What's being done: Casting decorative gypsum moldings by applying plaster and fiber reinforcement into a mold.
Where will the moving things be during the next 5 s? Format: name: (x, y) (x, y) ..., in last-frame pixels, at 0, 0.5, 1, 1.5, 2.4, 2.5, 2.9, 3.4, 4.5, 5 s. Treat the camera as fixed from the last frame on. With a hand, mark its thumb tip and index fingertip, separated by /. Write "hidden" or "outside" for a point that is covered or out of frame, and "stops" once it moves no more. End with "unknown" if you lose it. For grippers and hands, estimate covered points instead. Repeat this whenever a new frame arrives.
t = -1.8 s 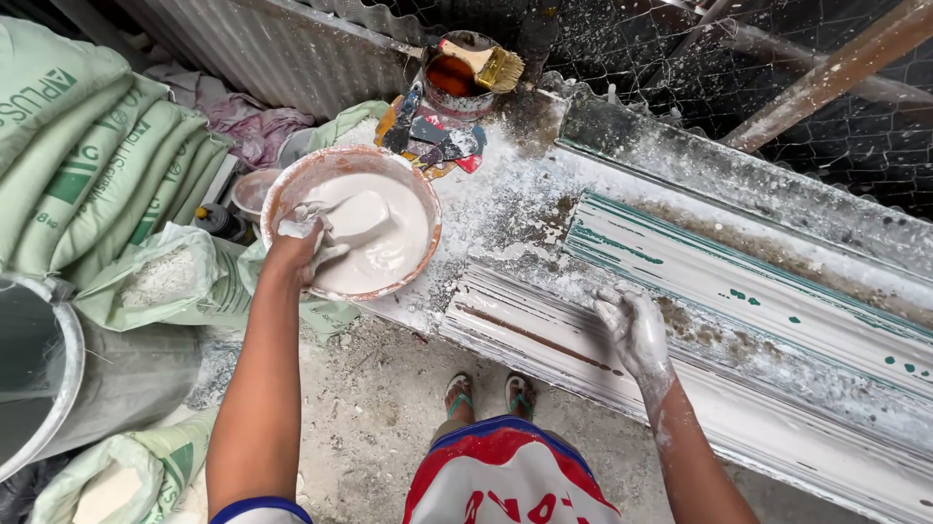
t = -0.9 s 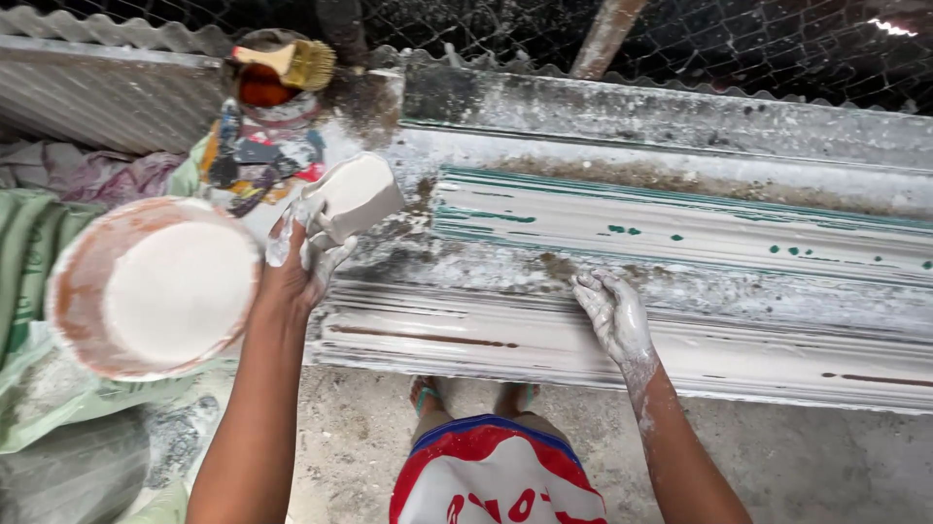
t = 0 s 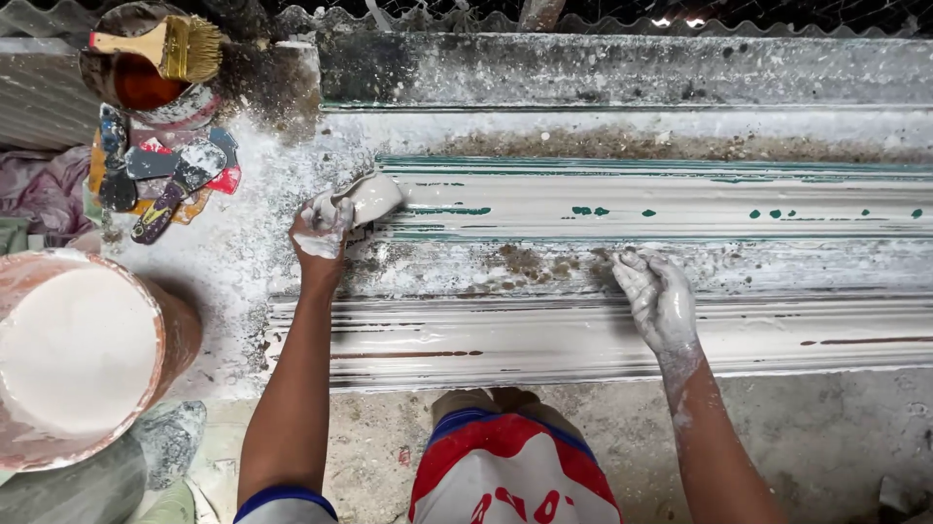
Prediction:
small plaster-coated plastic scoop: (372, 198) (424, 193) (632, 172) outside outside outside outside outside outside (789, 344)
left hand: (347, 204)/(330, 190) (345, 178)/(378, 174) (616, 166)/(585, 134) outside outside outside outside outside outside (812, 373)/(762, 361)
right hand: (659, 263)/(642, 255) (692, 272)/(667, 268) (870, 275)/(857, 266) outside outside outside outside outside outside (813, 116)/(816, 140)

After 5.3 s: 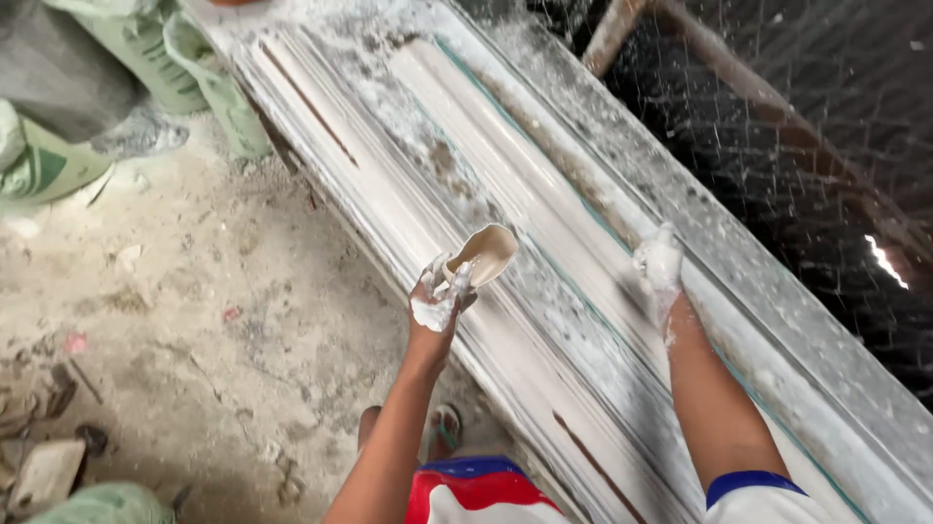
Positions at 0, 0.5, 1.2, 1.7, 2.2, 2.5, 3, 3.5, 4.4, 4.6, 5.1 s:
small plaster-coated plastic scoop: (484, 255) (390, 88) (483, 67) outside outside outside outside outside (281, 49) (275, 45) (323, 98)
left hand: (462, 275)/(448, 256) (368, 97)/(365, 88) (467, 55)/(471, 30) outside outside outside outside outside (262, 34)/(273, 34) (257, 31)/(263, 25) (308, 86)/(313, 66)
right hand: (672, 221)/(656, 247) (524, 87)/(515, 103) (543, 124)/(524, 126) (542, 200)/(526, 200) (439, 136)/(429, 135) (385, 117)/(377, 117) (387, 141)/(383, 145) (387, 179)/(381, 173) (378, 232)/(375, 227) (382, 230)/(379, 223) (405, 279)/(402, 270)

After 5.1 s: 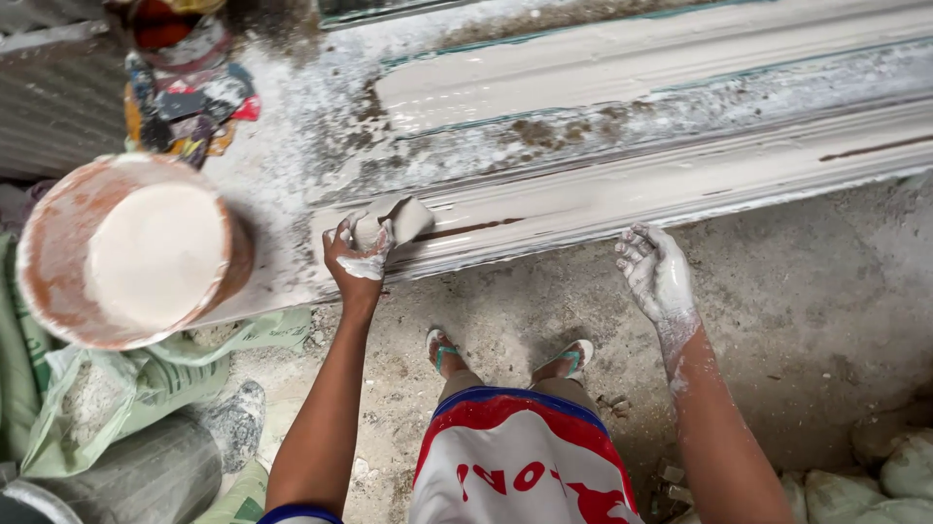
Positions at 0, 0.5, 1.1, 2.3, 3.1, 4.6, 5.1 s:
small plaster-coated plastic scoop: (401, 223) (608, 163) outside outside outside (817, 127) (430, 220)
left hand: (382, 232)/(361, 216) (562, 170)/(532, 147) outside outside outside (764, 129)/(738, 125) (430, 228)/(399, 238)
right hand: (655, 229)/(638, 228) (847, 218)/(825, 213) outside outside outside (757, 52)/(778, 66) (429, 158)/(444, 169)

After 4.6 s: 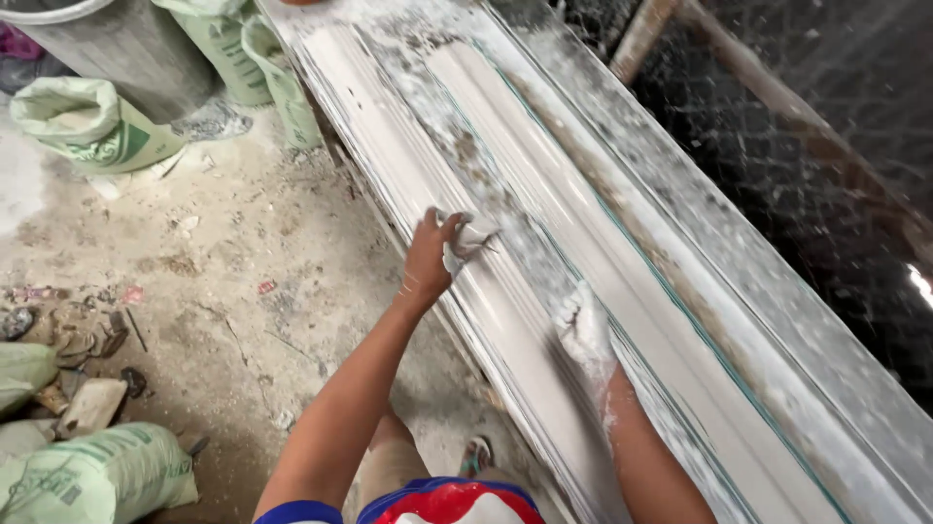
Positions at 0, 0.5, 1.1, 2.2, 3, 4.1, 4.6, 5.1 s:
small plaster-coated plastic scoop: (469, 237) (301, 2) (385, 3) (362, 5) hidden hidden hidden hidden
left hand: (480, 244)/(470, 215) (317, 40)/(298, 15) (387, 44)/(378, 35) (506, 130)/(480, 111) (603, 272)/(571, 241) outside outside outside
right hand: (585, 280)/(583, 304) (406, 86)/(402, 99) (525, 39)/(515, 48) (465, 74)/(470, 56) (589, 243)/(589, 214) outside outside outside

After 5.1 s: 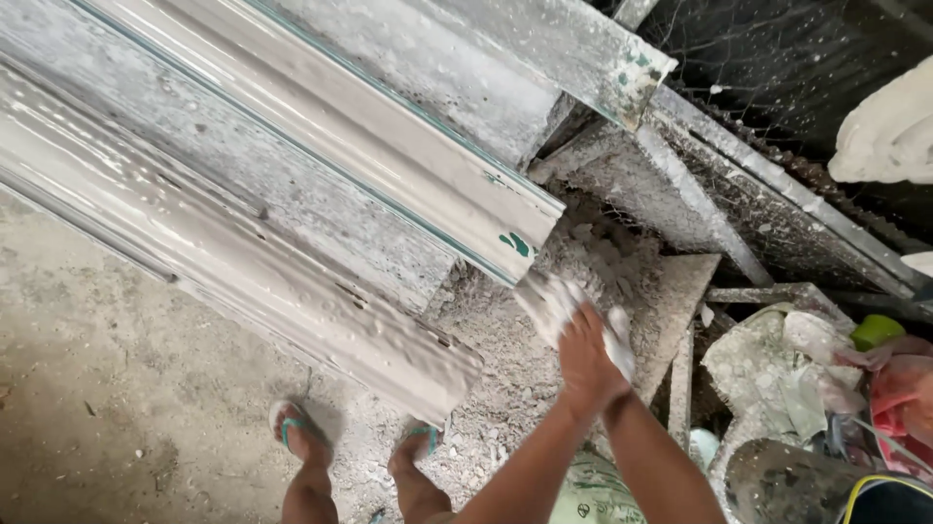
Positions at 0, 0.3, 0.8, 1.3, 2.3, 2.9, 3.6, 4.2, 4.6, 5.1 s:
left hand: (617, 371)/(582, 301) (557, 347)/(558, 334) (414, 336)/(424, 291) (335, 258)/(381, 242) (370, 287)/(400, 251) (341, 314)/(362, 272) (18, 304)/(28, 280) outside outside outside
right hand: (614, 293)/(592, 259) (583, 208)/(582, 230) (581, 201)/(582, 227) (497, 112)/(487, 139) (617, 217)/(583, 224) (561, 173)/(537, 190) (299, 124)/(294, 129) outside outside outside

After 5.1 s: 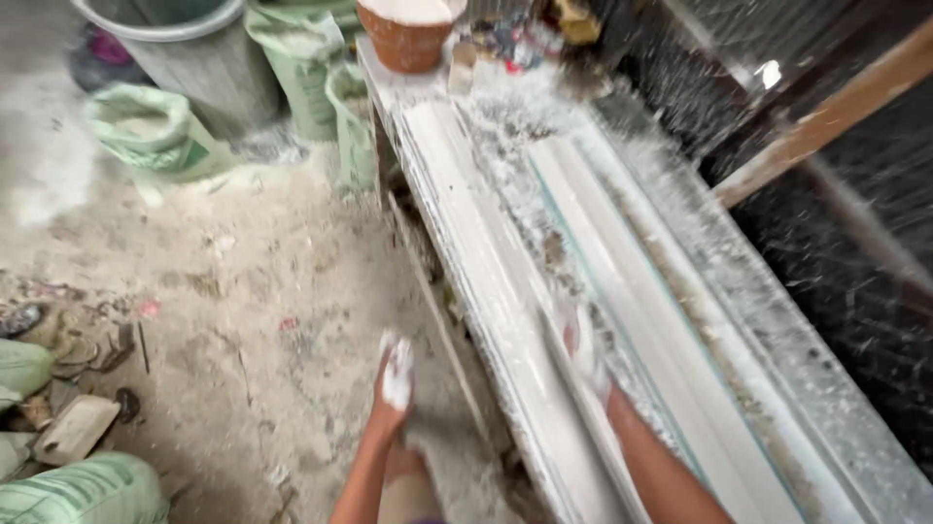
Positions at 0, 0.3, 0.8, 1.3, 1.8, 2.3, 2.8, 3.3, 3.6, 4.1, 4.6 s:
left hand: (403, 370)/(399, 344) (437, 222)/(424, 203) (447, 176)/(424, 146) (485, 271)/(462, 235) (592, 516)/(563, 460) outside outside outside outside outside outside
right hand: (580, 297)/(553, 283) (498, 180)/(495, 176) (434, 143)/(439, 125) (474, 231)/(479, 207) (589, 488)/(587, 470) outside outside outside outside outside outside

